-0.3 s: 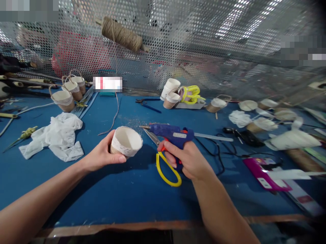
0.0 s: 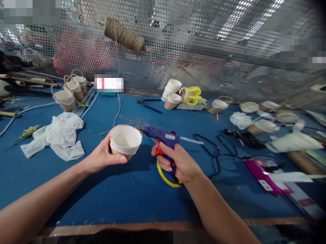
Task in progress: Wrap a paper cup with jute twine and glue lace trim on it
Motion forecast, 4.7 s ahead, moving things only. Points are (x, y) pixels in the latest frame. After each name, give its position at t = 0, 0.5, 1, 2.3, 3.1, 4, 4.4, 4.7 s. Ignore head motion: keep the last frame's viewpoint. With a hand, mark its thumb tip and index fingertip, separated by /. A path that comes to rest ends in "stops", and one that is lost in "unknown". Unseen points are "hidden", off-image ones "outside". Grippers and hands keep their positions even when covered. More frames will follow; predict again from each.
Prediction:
blue hot glue gun: (163, 138) (167, 139) (166, 144) (177, 138) (162, 136) (166, 138) (167, 139) (172, 137)
left hand: (127, 159)/(128, 131) (128, 156)/(125, 130) (132, 155)/(125, 136) (129, 157)/(126, 137) (131, 155)/(120, 130) (131, 152)/(120, 132) stops
right hand: (158, 142)/(154, 153) (155, 145)/(153, 153) (154, 151)/(162, 156) (162, 146)/(169, 155) (157, 141)/(153, 153) unknown

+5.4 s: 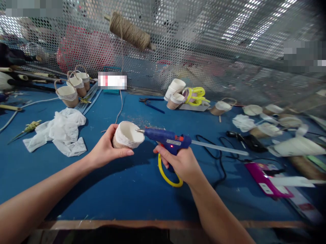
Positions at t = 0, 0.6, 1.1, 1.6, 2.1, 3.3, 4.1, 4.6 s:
blue hot glue gun: (169, 140) (169, 140) (175, 136) (173, 141) (173, 141) (174, 136) (163, 136) (172, 135)
left hand: (135, 151)/(126, 131) (135, 158)/(130, 138) (133, 150)/(123, 126) (133, 150)/(123, 127) (132, 149)/(122, 125) (133, 147)/(122, 123) (134, 149)/(127, 126) (134, 152)/(127, 127)
right hand: (155, 146)/(157, 155) (158, 147)/(162, 153) (165, 143)/(163, 146) (161, 147)/(169, 158) (161, 148)/(170, 159) (164, 144)/(162, 149) (158, 142)/(154, 152) (161, 142)/(158, 149)

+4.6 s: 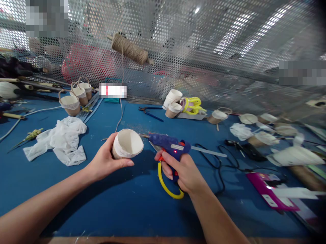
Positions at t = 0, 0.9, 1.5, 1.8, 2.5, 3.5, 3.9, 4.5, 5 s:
jute-wrapped paper cup with lace trim: (127, 145) (125, 148) (123, 144) (121, 142) (124, 143) (129, 148) (129, 150) (130, 156) (130, 163)
blue hot glue gun: (170, 145) (162, 147) (161, 147) (160, 148) (163, 150) (171, 151) (169, 150) (170, 151) (170, 153)
left hand: (133, 161)/(126, 136) (132, 158)/(135, 139) (133, 158)/(128, 135) (131, 153)/(125, 132) (131, 154)/(118, 135) (133, 163)/(127, 140) (132, 165)/(129, 142) (131, 173)/(133, 150) (128, 183)/(135, 159)
right hand: (160, 152)/(157, 159) (156, 153)/(151, 162) (155, 153)/(150, 163) (154, 152)/(148, 163) (150, 155)/(150, 164) (158, 157)/(161, 161) (160, 157)/(169, 168) (162, 161)/(175, 172) (161, 163)/(171, 172)

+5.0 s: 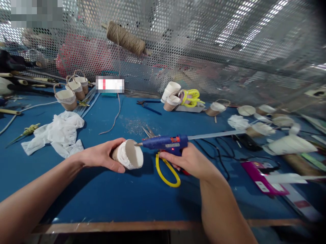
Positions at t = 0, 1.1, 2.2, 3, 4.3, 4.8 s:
jute-wrapped paper cup with lace trim: (127, 154) (126, 157) (126, 146) (126, 144) (123, 136) (123, 136)
blue hot glue gun: (167, 144) (166, 144) (166, 144) (163, 139) (155, 138) (169, 140)
left hand: (126, 172)/(133, 150) (122, 175)/(130, 153) (126, 162)/(129, 142) (127, 163)/(131, 133) (129, 148)/(123, 127) (127, 148)/(121, 126)
right hand: (158, 153)/(168, 161) (158, 155)/(168, 165) (159, 154)/(164, 162) (158, 146)/(156, 157) (150, 144)/(146, 154) (156, 146)/(159, 152)

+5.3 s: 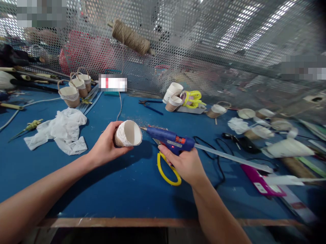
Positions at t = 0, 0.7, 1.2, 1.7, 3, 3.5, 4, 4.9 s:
blue hot glue gun: (171, 140) (171, 140) (172, 140) (167, 135) (166, 135) (167, 138) (174, 134) (165, 140)
right hand: (158, 145)/(161, 147) (159, 146)/(166, 155) (159, 147)/(165, 154) (163, 140)/(157, 147) (161, 140)/(156, 149) (155, 143)/(152, 150) (166, 139)/(160, 148) (152, 145)/(152, 152)

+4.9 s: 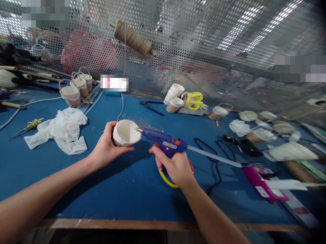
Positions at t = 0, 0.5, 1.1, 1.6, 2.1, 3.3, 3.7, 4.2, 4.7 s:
jute-wrapped paper cup with lace trim: (126, 134) (127, 135) (130, 138) (130, 141) (131, 141) (127, 139) (128, 139) (130, 141) (126, 137)
blue hot glue gun: (166, 141) (173, 138) (172, 142) (174, 142) (172, 144) (165, 139) (168, 142) (169, 141) (174, 144)
left hand: (133, 146)/(121, 126) (132, 147)/(122, 127) (133, 151)/(126, 130) (133, 153)/(128, 132) (133, 153)/(129, 132) (133, 154)/(127, 131) (133, 154)/(126, 131) (135, 157)/(129, 133) (131, 149)/(122, 128)
right hand: (152, 146)/(153, 153) (161, 144)/(160, 151) (158, 147)/(162, 154) (162, 149)/(173, 161) (162, 153)/(177, 167) (157, 144)/(157, 155) (157, 148)/(158, 155) (159, 147)/(158, 155) (160, 149)/(169, 160)

